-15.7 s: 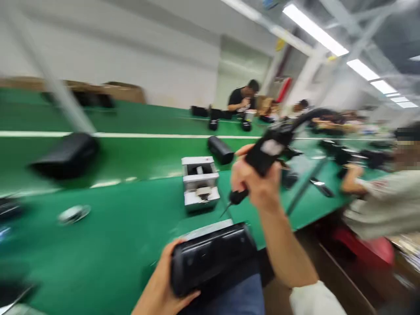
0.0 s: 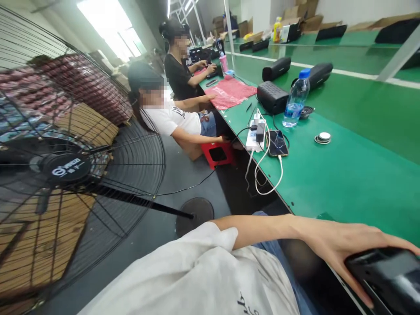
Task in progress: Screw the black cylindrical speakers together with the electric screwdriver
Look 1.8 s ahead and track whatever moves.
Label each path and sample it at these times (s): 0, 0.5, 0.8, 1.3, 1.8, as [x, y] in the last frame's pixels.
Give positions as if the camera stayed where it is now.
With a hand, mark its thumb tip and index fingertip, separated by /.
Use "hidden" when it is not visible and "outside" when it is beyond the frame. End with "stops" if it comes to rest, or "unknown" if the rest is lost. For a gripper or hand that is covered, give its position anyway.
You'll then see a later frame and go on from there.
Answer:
black cylindrical speaker: [390, 282] outside outside [349, 156] outside
left hand: [385, 304]/outside [360, 305]/outside [341, 279]/[392, 244] [333, 168]/[309, 135] outside

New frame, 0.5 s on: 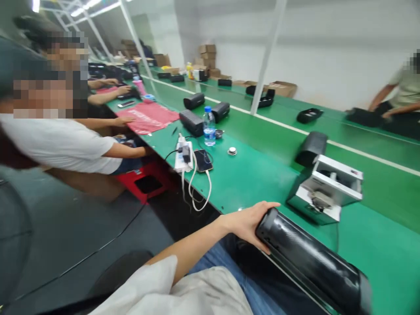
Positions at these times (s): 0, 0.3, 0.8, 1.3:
black electric screwdriver: hidden hidden [391, 237] [382, 240]
black cylindrical speaker: [312, 261] [296, 250] [243, 163] [281, 135]
left hand: [269, 260]/[281, 204] [259, 250]/[271, 209] [237, 173]/[221, 153] [281, 140]/[273, 131]

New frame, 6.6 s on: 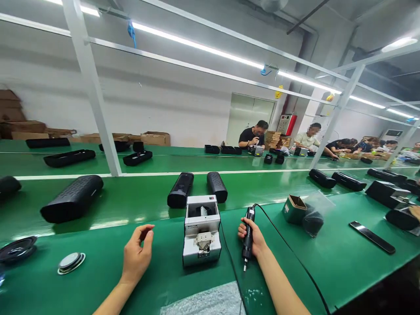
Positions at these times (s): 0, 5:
left hand: [153, 234]/[152, 232] outside/[161, 296]

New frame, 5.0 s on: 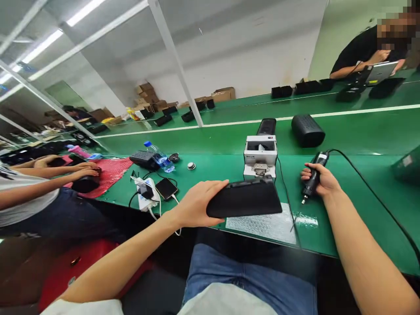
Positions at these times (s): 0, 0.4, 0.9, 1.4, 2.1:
black electric screwdriver: [314, 176] [321, 179] [303, 163] [266, 130] hidden
black cylindrical speaker: [244, 199] [273, 207] [269, 222] [266, 219] [263, 215]
left hand: [222, 217]/[228, 181] [249, 217]/[261, 191] [243, 239]/[239, 191] [246, 241]/[238, 191] [247, 239]/[238, 190]

